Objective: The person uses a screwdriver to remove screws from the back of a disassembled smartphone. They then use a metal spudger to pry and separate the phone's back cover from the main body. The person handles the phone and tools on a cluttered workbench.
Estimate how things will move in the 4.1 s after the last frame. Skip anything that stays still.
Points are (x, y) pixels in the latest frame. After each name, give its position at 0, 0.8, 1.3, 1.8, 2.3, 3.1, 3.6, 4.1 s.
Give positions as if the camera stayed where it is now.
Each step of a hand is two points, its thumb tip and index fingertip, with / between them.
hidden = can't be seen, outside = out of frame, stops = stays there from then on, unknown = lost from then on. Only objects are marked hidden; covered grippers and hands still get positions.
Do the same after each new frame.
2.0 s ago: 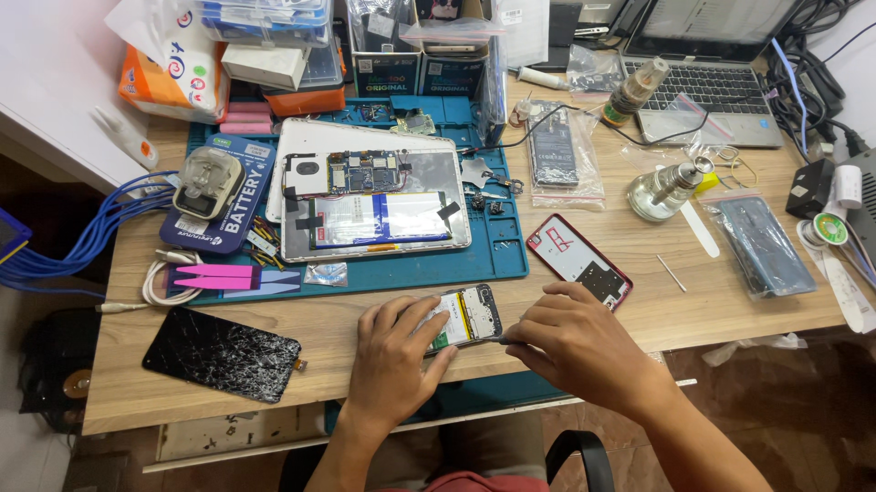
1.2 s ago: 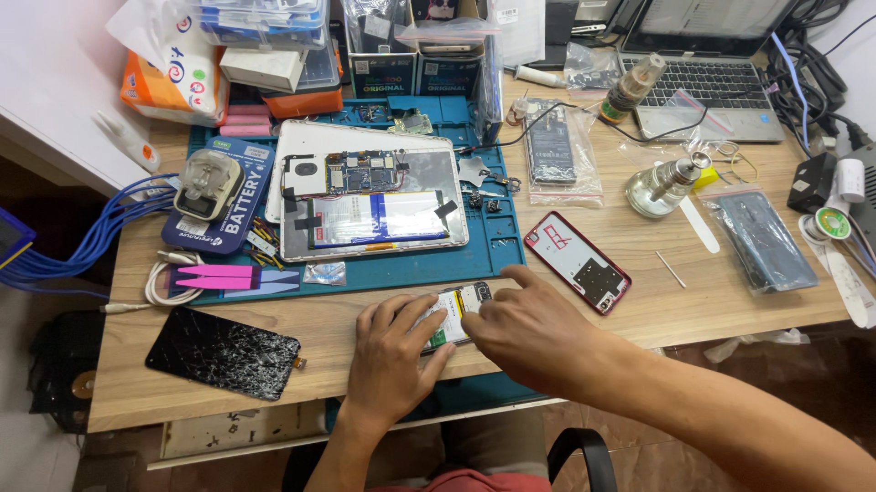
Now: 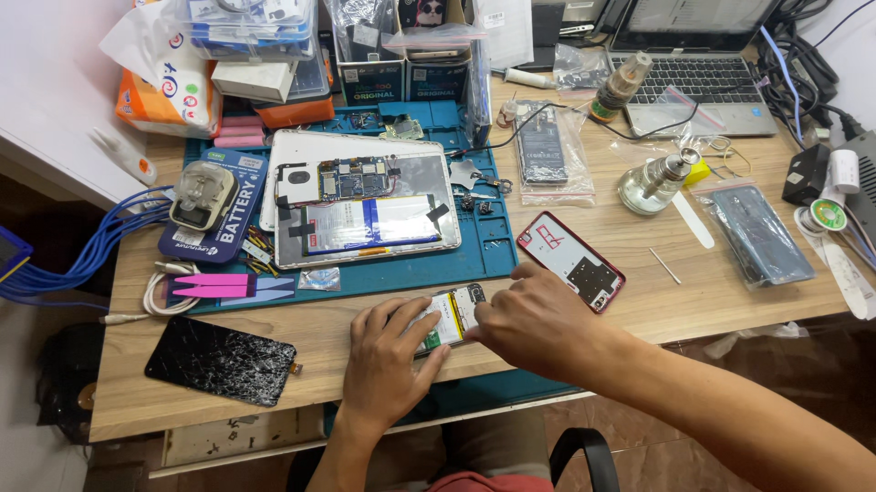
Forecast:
precision screwdriver: hidden (491, 305) (636, 294) (624, 290) (562, 321) stops
opened smartphone with yellow-edged battery: (434, 320) (440, 321) (460, 320) (465, 316) (454, 319) stops
left hand: (445, 348)/(439, 316) (446, 351)/(439, 316) (462, 348)/(459, 314) (471, 341)/(454, 302) (487, 309)/(501, 301) (488, 313)/(496, 311) (497, 322)/(501, 316) (495, 342)/(498, 320)
right hand: (461, 340)/(503, 329) (492, 312)/(507, 311) (624, 295)/(628, 286) (615, 294)/(619, 279) (560, 329)/(559, 313) (556, 334)/(556, 318) (558, 337)/(562, 327) (557, 332)/(562, 324)

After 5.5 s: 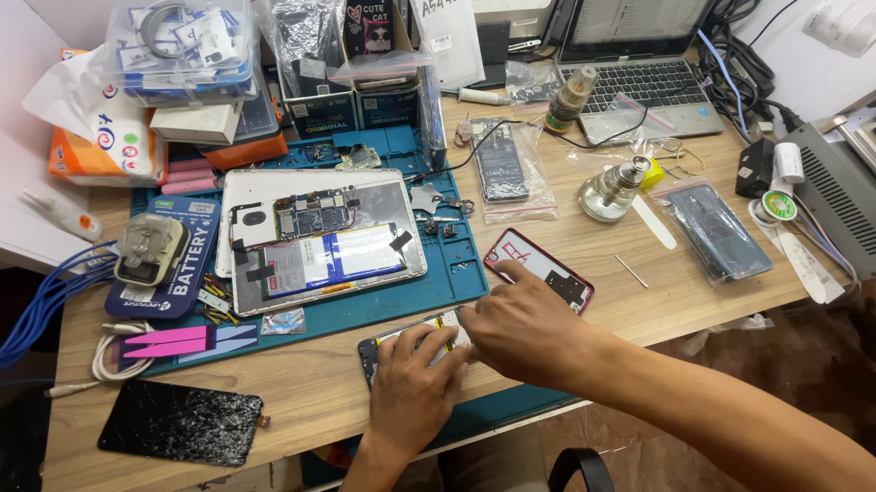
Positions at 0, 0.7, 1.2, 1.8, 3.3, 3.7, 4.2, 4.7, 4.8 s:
precision screwdriver: hidden hidden (503, 316) (609, 315) (576, 333) (540, 363) (533, 370) (536, 366) (538, 363)
left hand: (461, 364)/(468, 349) (462, 364)/(467, 350) (467, 365)/(469, 350) (468, 365)/(472, 344) (467, 355)/(471, 345) (472, 342)/(482, 347) (472, 360)/(476, 355) (470, 381)/(475, 367) (469, 376)/(471, 353)
right hand: (466, 346)/(489, 332) (491, 326)/(488, 333) (496, 323)/(505, 317) (598, 319)/(600, 306) (568, 339)/(573, 324) (535, 373)/(540, 358) (531, 381)/(534, 364) (533, 374)/(531, 356) (534, 371)/(533, 353)

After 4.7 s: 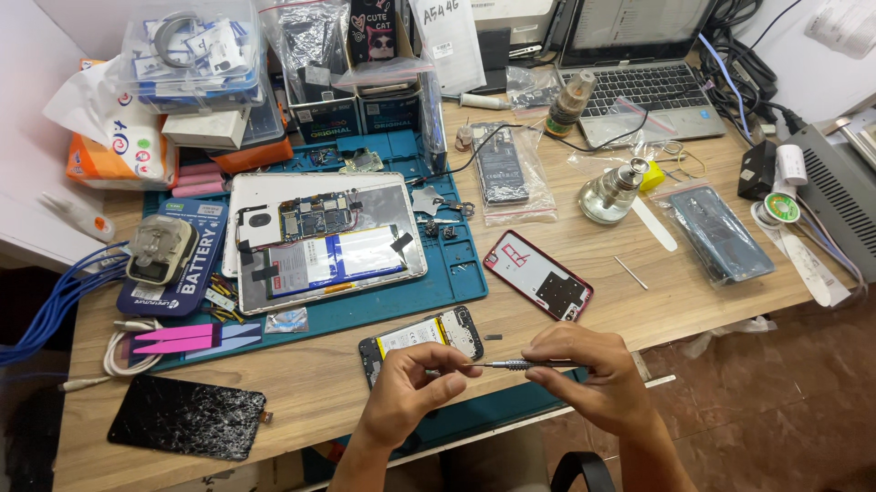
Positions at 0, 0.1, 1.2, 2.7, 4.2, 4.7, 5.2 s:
precision screwdriver: (530, 364) (531, 361) hidden hidden (571, 326) (526, 353) (526, 357)
left hand: (466, 379)/(472, 366) (465, 374)/(468, 352) (455, 370)/(466, 358) (456, 370)/(468, 361) (459, 360)/(453, 329) (459, 344)/(473, 341) (468, 352)/(470, 344)
right hand: (526, 372)/(525, 354) (528, 369)/(527, 351) (506, 346)/(500, 357) (480, 345)/(497, 347) (567, 331)/(568, 318) (527, 362)/(523, 346) (522, 367)/(520, 347)

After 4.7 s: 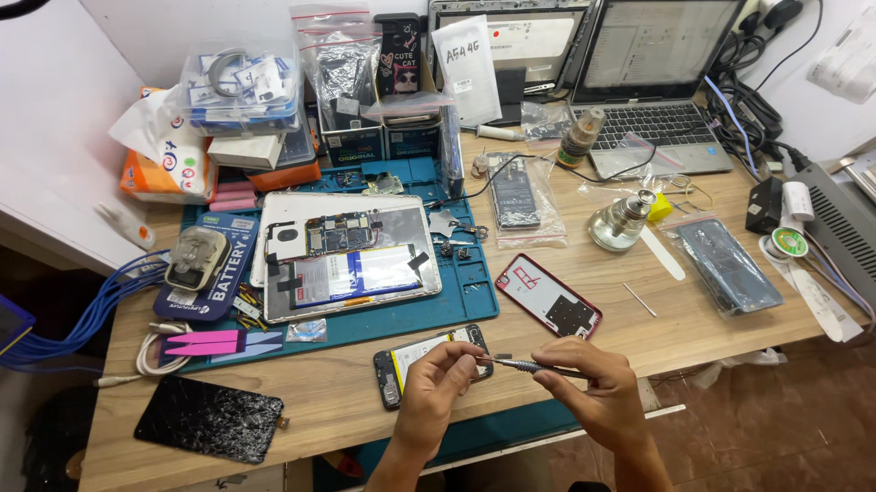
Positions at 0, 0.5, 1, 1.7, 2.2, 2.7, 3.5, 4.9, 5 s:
precision screwdriver: (537, 368) (536, 370) (535, 377) (536, 364) (526, 365) hidden hidden (613, 295) (596, 309)
left hand: (472, 356)/(485, 355) (480, 365)/(482, 358) (482, 377)/(484, 367) (485, 383)/(484, 375) (487, 385)/(483, 378) (486, 385)/(482, 380) (485, 386)/(481, 381) (488, 391)/(489, 375) (490, 392)/(489, 376)
right hand: (536, 375)/(534, 360) (532, 380)/(531, 361) (534, 384)/(535, 371) (528, 371)/(534, 365) (517, 367)/(525, 365) (493, 374)/(521, 366) (494, 371)/(524, 361) (599, 300)/(601, 286) (586, 318)/(587, 301)

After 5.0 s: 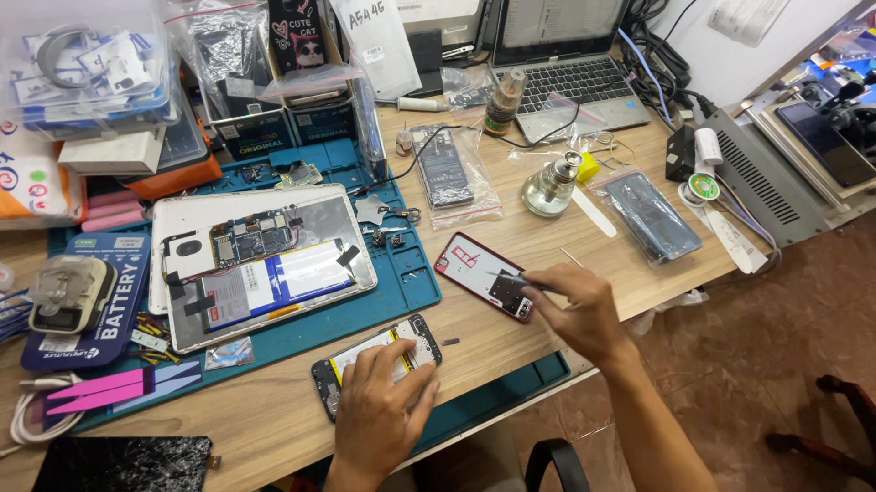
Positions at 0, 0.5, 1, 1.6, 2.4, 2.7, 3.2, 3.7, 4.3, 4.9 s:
precision screwdriver: (531, 283) (499, 279) (485, 328) (451, 359) (432, 355) (443, 347) (454, 331) (438, 339) (407, 339) hidden
opened smartphone with yellow-edged battery: (376, 366) (377, 364) (372, 364) (372, 364) (372, 364) (372, 364) (379, 373) (380, 380) stops
left hand: (434, 384)/(432, 368) (435, 385)/(431, 364) (398, 362)/(402, 352) (382, 350)/(394, 354) (371, 346)/(381, 346) (343, 356)/(379, 336) (395, 397)/(379, 354) (398, 407)/(380, 371) (398, 409)/(375, 381) (395, 409)/(373, 384)
right hand: (523, 293)/(522, 276) (495, 285)/(495, 273) (482, 332)/(482, 319) (451, 368)/(448, 351) (426, 365)/(427, 350) (440, 355)/(438, 337) (451, 341)/(449, 329) (430, 349)/(435, 338) (416, 341)/(424, 344) (406, 328)/(409, 339)

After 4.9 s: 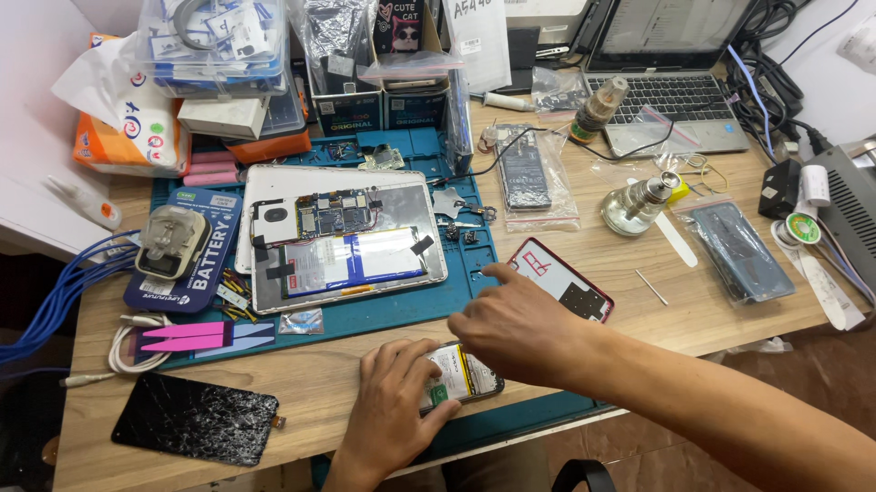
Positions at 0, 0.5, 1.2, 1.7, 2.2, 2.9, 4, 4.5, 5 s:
precision screwdriver: hidden hidden hidden (528, 279) (589, 297) (551, 341) (535, 362) (543, 366) (538, 351)
left hand: (457, 404)/(438, 376) (458, 405)/(438, 375) (458, 404)/(437, 374) (459, 403)/(441, 364) (459, 395)/(440, 348) (450, 362)/(457, 348) (462, 350)/(470, 351) (476, 360)/(480, 364) (469, 392)/(457, 343)
right hand: (483, 328)/(486, 339) (460, 359)/(493, 338) (481, 342)/(473, 326) (520, 293)/(511, 283) (580, 304)/(583, 289) (549, 346)/(547, 332) (533, 370)/(533, 357) (538, 374)/(540, 358) (528, 358)/(535, 351)

